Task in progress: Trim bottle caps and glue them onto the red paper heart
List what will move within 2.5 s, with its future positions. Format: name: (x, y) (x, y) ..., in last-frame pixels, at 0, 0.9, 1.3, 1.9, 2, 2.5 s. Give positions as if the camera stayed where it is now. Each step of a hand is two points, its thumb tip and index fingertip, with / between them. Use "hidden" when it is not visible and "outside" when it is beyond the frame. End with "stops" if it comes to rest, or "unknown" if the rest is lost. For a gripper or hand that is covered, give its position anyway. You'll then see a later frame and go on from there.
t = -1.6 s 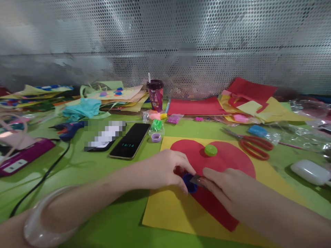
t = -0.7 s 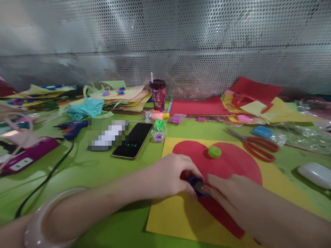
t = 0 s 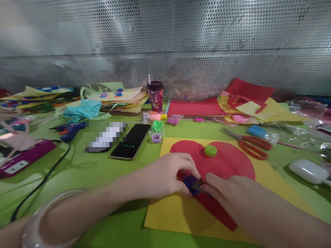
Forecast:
green utility knife: (202, 187) (196, 185) (196, 185) (194, 186) (193, 186) (189, 183)
left hand: (192, 196)/(200, 185) (190, 196)/(193, 182) (191, 200)/(197, 191) (185, 193)/(186, 185) (185, 193)/(185, 184) (182, 191)/(182, 181)
right hand: (227, 196)/(207, 192) (219, 193)/(205, 192) (218, 193)/(204, 191) (217, 193)/(198, 191) (217, 194)/(199, 192) (211, 188)/(197, 188)

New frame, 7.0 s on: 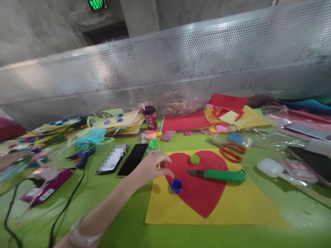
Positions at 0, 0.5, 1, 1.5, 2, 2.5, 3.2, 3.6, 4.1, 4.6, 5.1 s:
blue bottle cap: (177, 186) (177, 186) (177, 186) (177, 186) (177, 186) (177, 186) (173, 181) stops
green utility knife: (218, 176) (218, 176) (218, 176) (218, 176) (218, 176) (205, 174) (203, 166) (191, 176) (188, 177) stops
left hand: (174, 171)/(168, 167) (172, 174)/(166, 176) (173, 178)/(170, 176) (169, 173)/(165, 178) (165, 169)/(165, 173) (166, 167)/(167, 169) (175, 189)/(177, 177) (173, 182)/(181, 174) (164, 176)/(178, 176) (165, 176)/(176, 177) (167, 177)/(177, 176)

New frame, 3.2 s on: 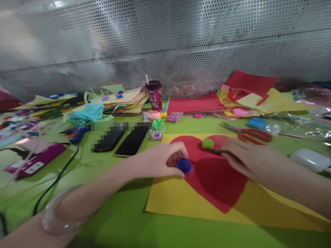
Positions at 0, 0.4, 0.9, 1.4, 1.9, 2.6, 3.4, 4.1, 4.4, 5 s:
green utility knife: (220, 152) (204, 163) (200, 163) (199, 164) (199, 163) (198, 163) (197, 163) stops
left hand: (186, 177)/(189, 162) (185, 168)/(193, 159) (172, 160)/(189, 161) (173, 160)/(188, 162) (176, 162)/(189, 161) (175, 161)/(185, 161) (173, 160)/(182, 160) (171, 161)/(188, 159) (169, 158)/(188, 159) (172, 160)/(187, 161)
right hand: (224, 155)/(220, 155) (209, 165)/(209, 164) (206, 167)/(206, 165) (206, 167)/(205, 166) (206, 166)/(207, 166) (205, 168)/(206, 165) (205, 167)/(206, 165) (200, 164)/(202, 162) (202, 165)/(204, 163) (201, 165)/(204, 167)

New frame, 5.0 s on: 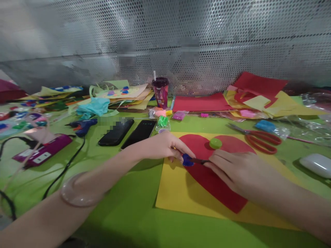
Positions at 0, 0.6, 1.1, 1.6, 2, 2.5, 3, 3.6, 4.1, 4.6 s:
blue bottle cap: (187, 161) (186, 160) (185, 159) (183, 159) (181, 161) (179, 160) stops
green utility knife: (202, 161) (199, 161) (198, 161) (194, 159) (189, 162) (190, 160) (191, 162) (189, 158) stops
left hand: (179, 157)/(194, 159) (177, 157)/(193, 159) (176, 156)/(188, 158) (179, 163)/(186, 158) (175, 160)/(187, 158) (170, 156)/(185, 159) (168, 155)/(180, 158) (168, 155)/(178, 160) stops

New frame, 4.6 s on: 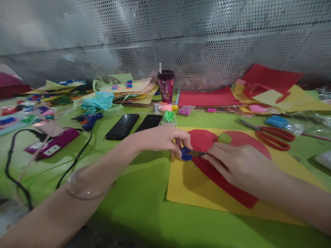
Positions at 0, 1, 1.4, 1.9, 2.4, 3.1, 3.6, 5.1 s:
green utility knife: (198, 154) (194, 155) (195, 157) (193, 157) (190, 158) (194, 153) (193, 154) (190, 152)
left hand: (176, 150)/(186, 153) (177, 153)/(185, 153) (176, 154)/(194, 153) (176, 151)/(188, 155) (175, 151)/(186, 154) (176, 151)/(190, 151) (172, 150)/(188, 151) (174, 151)/(183, 151)
right hand: (206, 155)/(207, 157) (203, 155)/(206, 160) (210, 159)/(210, 164) (203, 158)/(207, 163) (201, 159)/(205, 163) (203, 156)/(208, 160) (203, 155)/(208, 162) (200, 156)/(205, 161)

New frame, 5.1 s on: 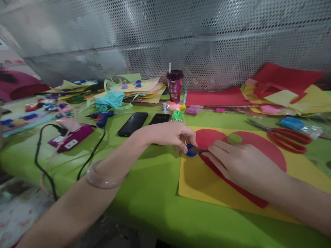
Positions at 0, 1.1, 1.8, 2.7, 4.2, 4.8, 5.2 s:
left hand: (184, 149)/(193, 149) (186, 149)/(193, 149) (183, 147)/(193, 149) (183, 151)/(190, 152) (176, 143)/(190, 149) (181, 145)/(191, 149) (176, 145)/(189, 150)
right hand: (210, 155)/(215, 161) (213, 156)/(217, 163) (218, 157)/(219, 165) (221, 155)/(214, 160) (227, 159)/(216, 164) (229, 161)/(215, 164) (217, 157)/(215, 163)

